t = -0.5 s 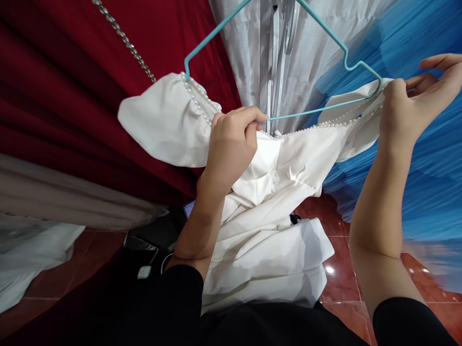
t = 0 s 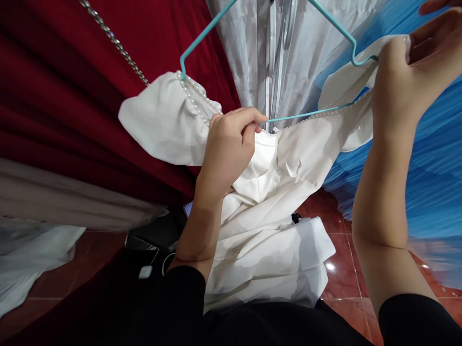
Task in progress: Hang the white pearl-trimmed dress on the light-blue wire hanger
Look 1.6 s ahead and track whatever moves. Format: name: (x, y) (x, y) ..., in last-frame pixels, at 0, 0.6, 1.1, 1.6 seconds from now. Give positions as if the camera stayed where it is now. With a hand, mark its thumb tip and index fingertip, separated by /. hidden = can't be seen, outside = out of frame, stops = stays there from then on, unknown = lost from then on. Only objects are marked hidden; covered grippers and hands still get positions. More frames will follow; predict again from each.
left hand: (254, 124)/(273, 124) (252, 123)/(272, 124) (259, 124)/(274, 126) (246, 117)/(252, 96)
right hand: (403, 48)/(432, 22) (341, 83)/(350, 51) (275, 120)/(267, 134) (289, 110)/(292, 94)

